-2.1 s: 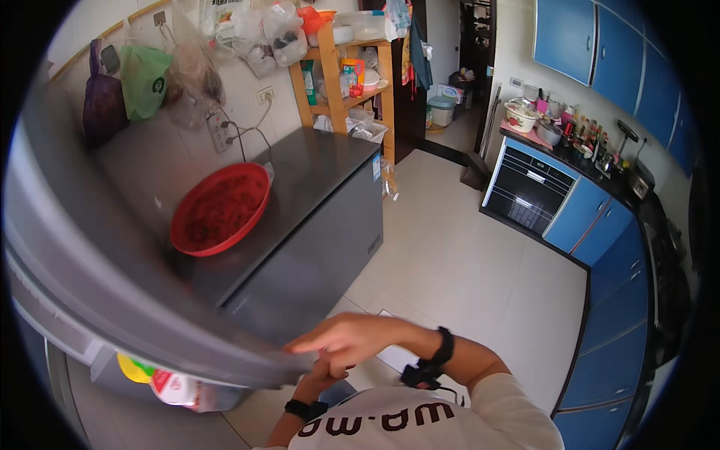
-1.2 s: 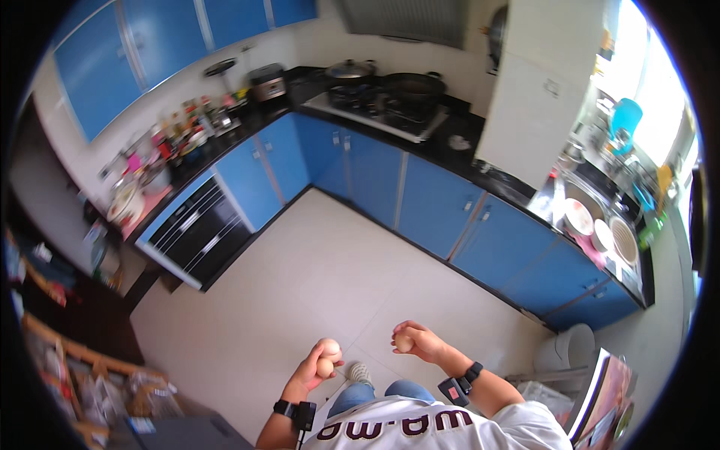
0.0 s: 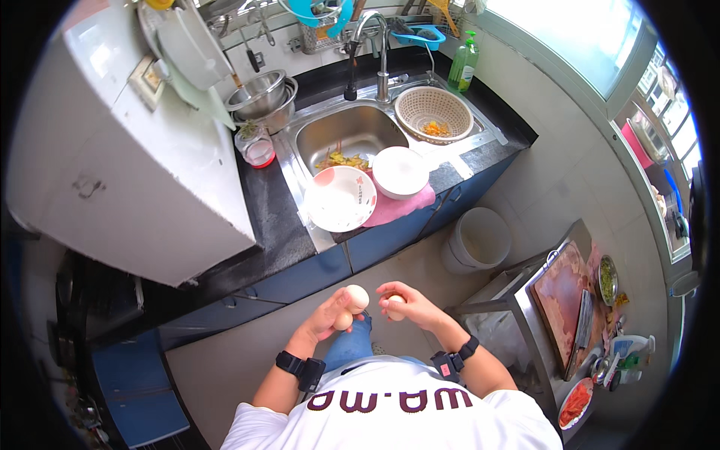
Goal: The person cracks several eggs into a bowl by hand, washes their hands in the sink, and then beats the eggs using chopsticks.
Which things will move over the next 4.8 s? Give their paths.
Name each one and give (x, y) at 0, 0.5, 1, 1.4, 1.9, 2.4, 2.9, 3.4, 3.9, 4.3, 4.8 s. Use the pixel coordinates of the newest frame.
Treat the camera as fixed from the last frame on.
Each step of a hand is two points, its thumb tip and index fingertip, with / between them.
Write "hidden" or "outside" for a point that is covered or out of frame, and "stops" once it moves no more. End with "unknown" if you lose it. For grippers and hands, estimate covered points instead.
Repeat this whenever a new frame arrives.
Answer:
brown egg: (395, 307) (415, 238) (433, 193) (418, 185) (335, 173) (329, 170) (324, 168) (319, 166) (344, 170) (334, 180) (335, 181)
brown egg: (356, 298) (362, 223) (405, 183) (400, 179) (310, 174) (274, 199) (275, 195) (271, 189) stops
brown egg: hidden hidden hidden (389, 181) (298, 217) (289, 216) (281, 215) (278, 210) (268, 191) stops
brown egg: (342, 319) (344, 245) (389, 211) (387, 215) (311, 243) hidden hidden hidden (306, 199) (326, 198) (329, 201)
left hand: (345, 292)/(360, 294) (345, 212)/(366, 226) (396, 186)/(399, 190) (396, 189)/(392, 190) (306, 221)/(303, 213) (290, 229)/(276, 218) (293, 228)/(276, 213) (291, 223)/(270, 207) (288, 192)/(303, 187) (337, 200)/(325, 190) (340, 204)/(330, 190)
right hand: (384, 302)/(378, 292) (407, 222)/(403, 223) (420, 198)/(409, 181) (405, 193)/(396, 178) (324, 188)/(311, 173) (280, 200)/(274, 197) (288, 198)/(273, 186) (314, 159)/(308, 161) (346, 158)/(334, 162) (339, 193)/(329, 167) (338, 194)/(329, 168)

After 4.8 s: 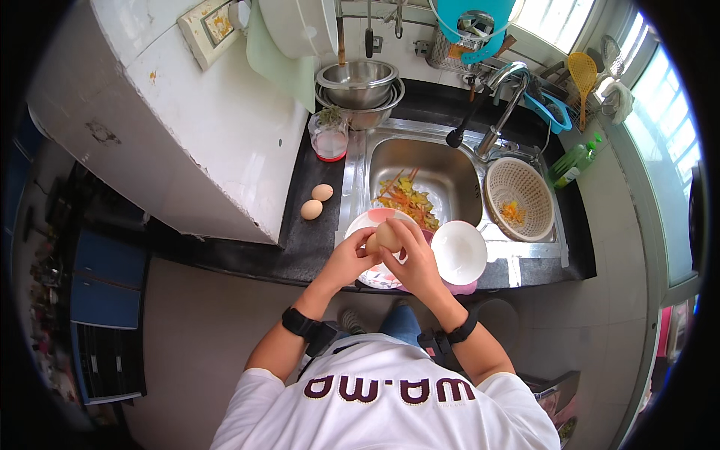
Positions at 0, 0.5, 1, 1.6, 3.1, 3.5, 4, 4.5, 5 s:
brown egg: (389, 235) (407, 221) (397, 226) (383, 233) (372, 236) (369, 227) (363, 227) (363, 227) (309, 249)
left hand: (382, 254)/(379, 231) (379, 255)/(377, 231) (372, 246)/(375, 234) (382, 243)/(379, 226) (362, 248)/(370, 227) (357, 236)/(368, 215) (366, 242)/(358, 219) (368, 243)/(356, 224) (318, 258)/(306, 250)
right hand: (385, 250)/(390, 219) (419, 217)/(401, 208) (404, 223)/(397, 216) (388, 244)/(390, 223) (408, 248)/(396, 231) (416, 241)/(403, 222) (406, 247)/(403, 230) (365, 240)/(367, 218) (326, 220)/(315, 205)

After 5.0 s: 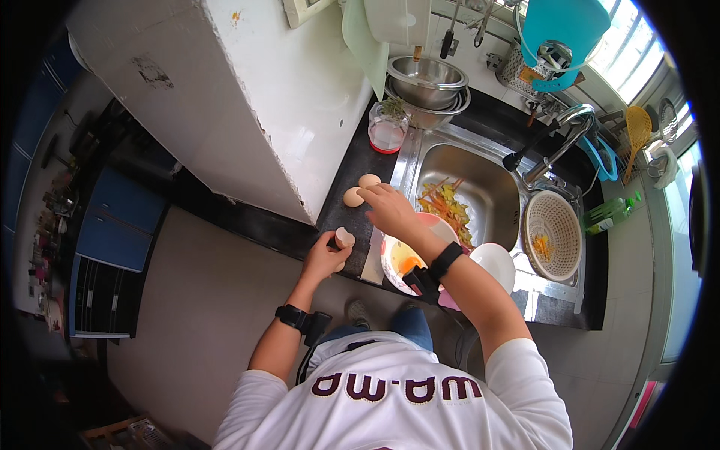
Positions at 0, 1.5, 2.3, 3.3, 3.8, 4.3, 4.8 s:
brown egg: (353, 197) (449, 228) (431, 237) (423, 241) (410, 242) (415, 222) (396, 236)
brown egg: hidden (409, 233) (396, 252) (404, 248) (397, 239) (389, 227) (375, 243)
left hand: (351, 249)/(340, 236) (414, 246)/(409, 218) (409, 240)/(413, 226) (420, 253)/(420, 229) (401, 251)/(412, 231) (408, 237)/(415, 209) (397, 249)/(392, 223)
right hand: (369, 213)/(362, 195) (459, 225)/(444, 220) (443, 226)/(429, 226) (427, 257)/(432, 232) (439, 259)/(433, 240) (455, 242)/(455, 218) (445, 249)/(451, 225)

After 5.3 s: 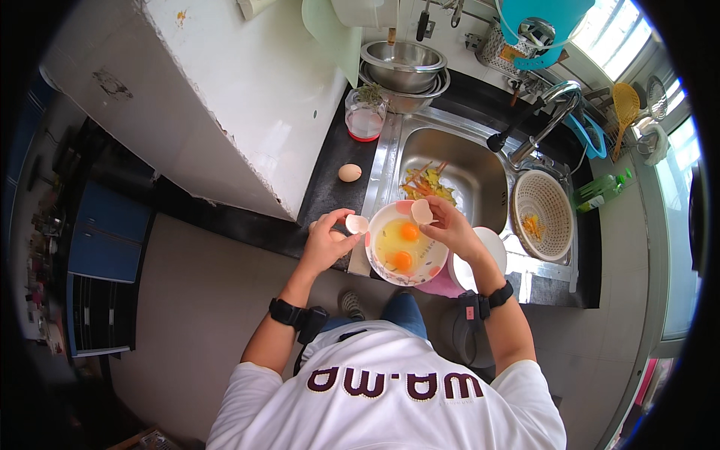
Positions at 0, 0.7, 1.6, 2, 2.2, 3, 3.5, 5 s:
brown egg: (350, 172) (350, 172) (429, 219) (432, 227) (419, 230) (402, 228) (386, 217) hidden
brown egg: (357, 224) (343, 216) stops
brown egg: hidden hidden (407, 224) (392, 243) (391, 235) hidden hidden (343, 266)
eggshell half: (422, 210) (376, 191) stops
left hand: (356, 236)/(348, 212) (348, 222)/(336, 200) (417, 237)/(418, 210) (412, 233)/(413, 217) (414, 242)/(417, 216) (394, 240)/(402, 216) (379, 231)/(382, 208) (350, 246)/(345, 235)
right hand: (421, 227)/(421, 200) (367, 185)/(355, 164) (424, 225)/(438, 201) (444, 221)/(433, 220) (426, 225)/(418, 220) (423, 247)/(418, 226) (427, 244)/(426, 226) (394, 256)/(390, 229)

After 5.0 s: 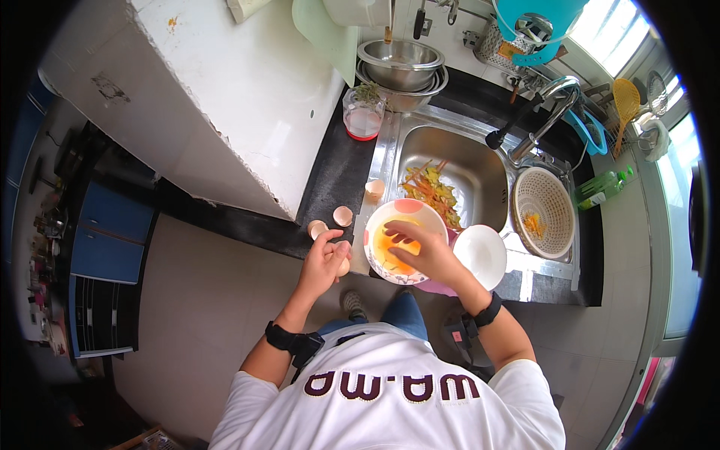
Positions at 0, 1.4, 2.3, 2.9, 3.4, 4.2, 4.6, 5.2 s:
brown egg: (341, 265) (458, 242) (409, 227) (407, 227) (409, 225) (408, 224) (406, 225) (395, 223)
left hand: (347, 245)/(342, 234) (376, 236)/(381, 234) (405, 240)/(408, 215) (402, 239)/(407, 214) (402, 237)/(406, 211) (403, 237)/(407, 210) (400, 237)/(405, 211) (385, 236)/(399, 211)
right hand: (391, 254)/(387, 227) (456, 257)/(463, 232) (412, 243)/(416, 217) (408, 241)/(414, 217) (410, 240)/(416, 214) (408, 239)/(417, 214) (407, 240)/(414, 215) (430, 242)/(426, 216)

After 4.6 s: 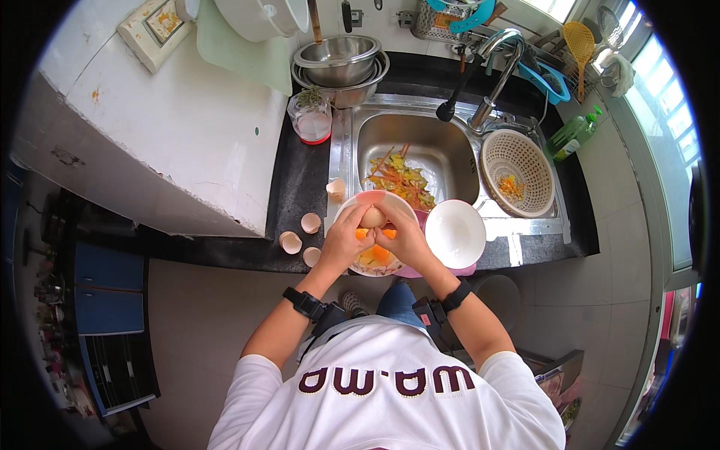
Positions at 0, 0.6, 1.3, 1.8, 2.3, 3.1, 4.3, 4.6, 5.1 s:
brown egg: (372, 217) (360, 218) (357, 200) (366, 208) (363, 206) (358, 208) (411, 138) (425, 140) (420, 141)
eggshell half: hidden hidden (407, 204) (409, 210) (432, 363) hidden hidden hidden hidden
left hand: (370, 230)/(368, 204) (354, 232)/(362, 206) (356, 218)/(357, 187) (368, 224)/(365, 199) (363, 222)/(363, 201) (356, 223)/(357, 201) (413, 149)/(412, 132) (426, 148)/(426, 135) (422, 147)/(422, 137)
right hand: (377, 232)/(378, 205) (400, 229)/(388, 204) (407, 221)/(413, 191) (407, 226)/(412, 200) (428, 378)/(438, 355) (400, 420)/(402, 417) (497, 122)/(502, 116) (503, 126)/(499, 120) (506, 127)/(504, 120)

